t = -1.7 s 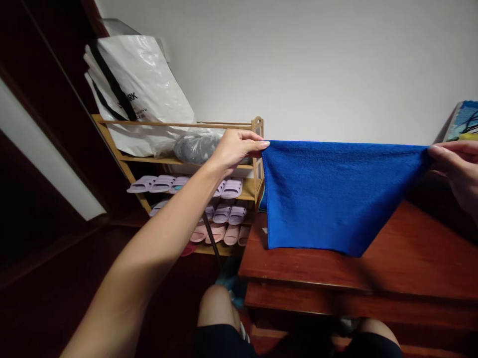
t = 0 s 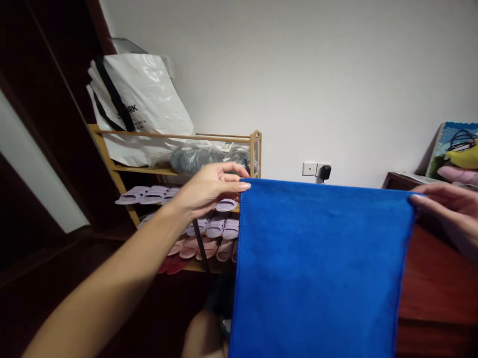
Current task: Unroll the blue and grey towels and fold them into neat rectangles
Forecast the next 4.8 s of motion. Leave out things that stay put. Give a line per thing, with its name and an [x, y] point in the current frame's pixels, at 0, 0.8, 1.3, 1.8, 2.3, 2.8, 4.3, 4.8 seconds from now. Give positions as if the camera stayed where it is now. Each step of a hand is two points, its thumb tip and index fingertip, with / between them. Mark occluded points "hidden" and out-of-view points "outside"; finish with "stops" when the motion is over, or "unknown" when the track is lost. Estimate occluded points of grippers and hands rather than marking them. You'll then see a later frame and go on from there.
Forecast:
blue towel: [320, 278] [304, 265] [302, 258] [302, 261] [299, 266] [296, 282] [310, 256] [318, 233]
green-edged dark blue towel stack: [294, 199] [294, 199] [294, 199] [295, 201] [297, 209] [294, 235] hidden hidden
left hand: [254, 188]/[249, 179] [265, 209]/[265, 209] [285, 216]/[285, 208] [285, 219]/[282, 211] [283, 235]/[280, 223] [281, 273]/[280, 249] [236, 203]/[227, 199] [246, 157]/[238, 159]
right hand: [403, 204]/[400, 196] [328, 212]/[331, 214] [308, 218]/[308, 211] [307, 221]/[309, 212] [309, 237]/[311, 224] [318, 276]/[318, 252] unknown

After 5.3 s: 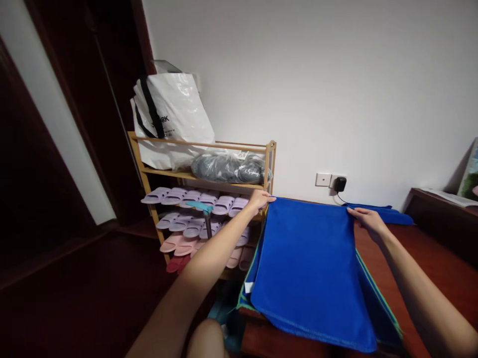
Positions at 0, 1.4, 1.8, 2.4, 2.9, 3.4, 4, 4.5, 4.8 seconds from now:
blue towel: [311, 266] [303, 268] [303, 265] [302, 265] [302, 263] [305, 229] [301, 218] stops
green-edged dark blue towel stack: [370, 293] [370, 293] [370, 293] [370, 293] [352, 259] [338, 229] [334, 224] stops
left hand: [280, 199]/[272, 201] [290, 225]/[288, 218] [273, 303]/[286, 276] [263, 296]/[279, 286] [273, 297]/[289, 274] [287, 249]/[294, 236] [285, 233]/[290, 221] stops
right hand: [346, 209]/[350, 214] [316, 230]/[320, 224] [331, 281]/[324, 258] [332, 281]/[325, 261] [347, 311]/[337, 280] [333, 255]/[326, 239] [348, 214]/[352, 209] [352, 223]/[357, 221] [353, 214]/[359, 210]

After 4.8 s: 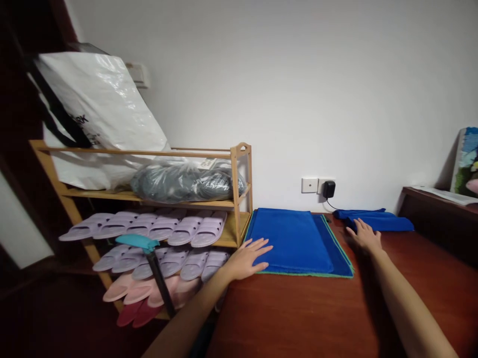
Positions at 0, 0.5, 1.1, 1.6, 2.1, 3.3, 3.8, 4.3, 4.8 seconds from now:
blue towel: [381, 224] [380, 225] [423, 345] outside outside hidden outside outside outside
left hand: [266, 267]/[273, 248] [266, 266]/[272, 248] [289, 308]/[298, 284] outside [267, 308]/[290, 300] outside outside outside outside
right hand: [348, 226]/[353, 220] [341, 228]/[346, 226] outside outside outside unknown

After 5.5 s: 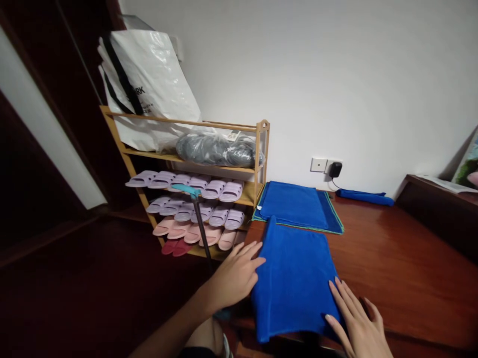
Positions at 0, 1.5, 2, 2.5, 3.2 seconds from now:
blue towel: [295, 278] hidden [345, 289] [351, 293] [353, 290]
left hand: [254, 271]/[271, 262] [270, 279]/[280, 266] [323, 317]/[327, 282] [326, 311]/[329, 281] [319, 257]/[313, 229]

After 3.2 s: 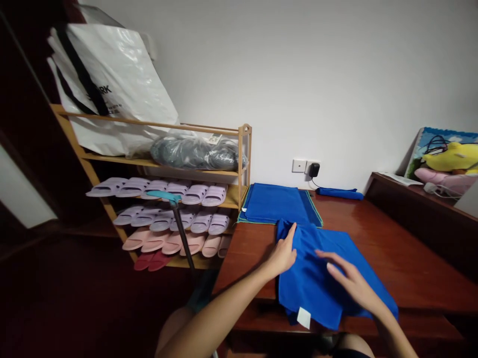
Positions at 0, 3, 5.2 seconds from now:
blue towel: [329, 273] [298, 238] [316, 256]
left hand: [300, 249]/[294, 225] [239, 205]/[237, 204] [250, 268]/[250, 246]

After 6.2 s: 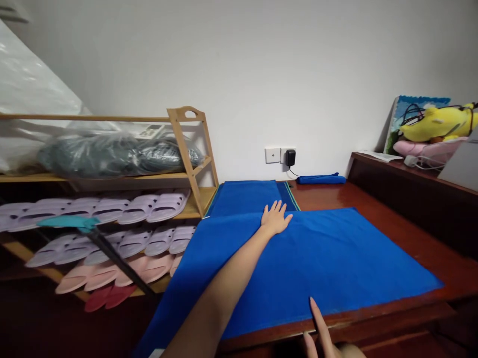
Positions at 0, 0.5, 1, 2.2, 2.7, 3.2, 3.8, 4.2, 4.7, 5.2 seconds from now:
blue towel: [291, 268] [292, 268] [295, 273] [294, 268] [280, 275] [305, 238] [275, 221] [274, 225] [267, 289] outside
left hand: [293, 214]/[287, 204] [304, 222]/[301, 210] [302, 222]/[299, 210] [292, 210]/[290, 205] [287, 175]/[285, 177] [232, 134]/[228, 123] [176, 120]/[170, 112] [165, 137]/[165, 132] [11, 127]/[40, 141] outside/[34, 200]

